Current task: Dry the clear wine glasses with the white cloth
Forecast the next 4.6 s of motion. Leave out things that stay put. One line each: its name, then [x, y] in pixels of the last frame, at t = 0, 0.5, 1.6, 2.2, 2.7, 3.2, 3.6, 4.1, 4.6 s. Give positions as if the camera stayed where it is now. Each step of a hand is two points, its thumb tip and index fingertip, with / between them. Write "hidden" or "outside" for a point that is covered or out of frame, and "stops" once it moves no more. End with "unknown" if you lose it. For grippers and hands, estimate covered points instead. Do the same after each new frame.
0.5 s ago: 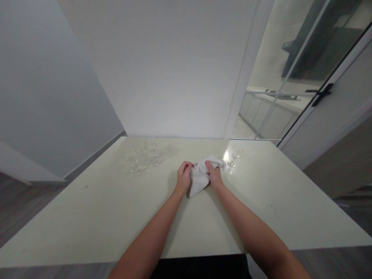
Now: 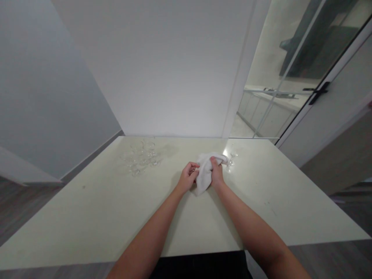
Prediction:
white cloth: [205, 172] [201, 174] [201, 172] [199, 173] [195, 186] [199, 193] [198, 180] [198, 178] [197, 187]
clear wine glass: [196, 166] hidden hidden [192, 167] [189, 166] [190, 168] [191, 164] stops
right hand: [212, 158]/[210, 159] [209, 160]/[208, 160] [209, 161]/[210, 159] [198, 166]/[198, 164] [189, 180]/[187, 174] [188, 181]/[186, 178] [192, 175]/[191, 173] [190, 175]/[188, 169] [189, 176]/[187, 168]

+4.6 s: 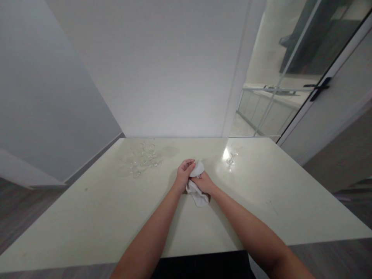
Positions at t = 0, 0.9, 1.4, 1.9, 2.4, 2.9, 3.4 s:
white cloth: [197, 187] [200, 191] [194, 176] [195, 172] [196, 174] [201, 174] [202, 177]
clear wine glass: [192, 165] [194, 165] [182, 163] [183, 163] [185, 163] [187, 163] [190, 163]
left hand: [194, 165]/[194, 161] [190, 163]/[197, 162] [175, 157]/[182, 158] [172, 159]/[180, 160] [175, 159]/[183, 160] [177, 159]/[184, 161] [180, 158]/[187, 160]
right hand: [189, 177]/[187, 169] [191, 178]/[190, 180] [198, 165]/[195, 164] [197, 166]/[194, 162] [194, 170]/[192, 165] [201, 163]/[201, 160] [207, 159]/[202, 161]

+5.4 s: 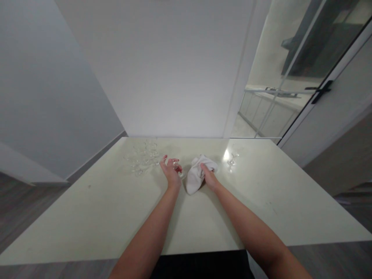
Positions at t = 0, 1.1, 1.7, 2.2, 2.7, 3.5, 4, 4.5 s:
white cloth: [196, 174] [207, 165] [206, 166] [205, 164] [204, 165] [204, 167] [206, 165] [198, 175]
clear wine glass: [176, 167] [188, 168] [190, 168] stops
left hand: [170, 159]/[167, 157] [201, 173]/[199, 162] [202, 173]/[200, 161] [200, 172]/[197, 161] [199, 173]/[197, 160] [200, 172]/[199, 161] [202, 172]/[198, 160] [196, 170]/[192, 162]
right hand: [200, 165]/[199, 163] [200, 166]/[197, 160] [207, 161]/[201, 161] [206, 160]/[202, 159] [203, 162]/[196, 163] [206, 161]/[197, 164] [209, 159]/[203, 159] [201, 164]/[192, 168]

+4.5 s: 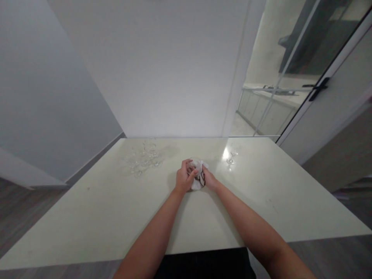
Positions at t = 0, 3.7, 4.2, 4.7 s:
white cloth: [198, 175] hidden hidden [200, 165]
clear wine glass: [191, 170] hidden hidden [235, 164]

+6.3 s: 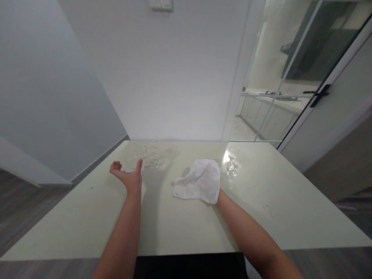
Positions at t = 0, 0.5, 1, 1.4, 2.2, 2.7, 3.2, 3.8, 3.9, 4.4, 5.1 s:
white cloth: hidden hidden hidden [200, 181] [203, 173] stops
clear wine glass: [131, 166] [131, 168] [196, 172] [195, 173] [200, 174] [199, 175] [197, 174] [198, 177] stops
left hand: [142, 162]/[117, 162] [141, 160]/[122, 159] [200, 179]/[197, 168] [196, 178]/[193, 171] [200, 174]/[202, 181] [201, 175]/[201, 184] [202, 176]/[199, 182] [200, 173]/[201, 183] stops

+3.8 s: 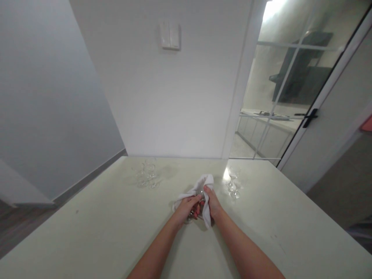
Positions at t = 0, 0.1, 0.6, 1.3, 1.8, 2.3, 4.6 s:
left hand: [202, 195]/[202, 206] [201, 195]/[202, 206] [202, 195]/[202, 207] [202, 196]/[205, 207] [201, 196]/[202, 209] [201, 203]/[195, 210] [199, 199]/[196, 190]

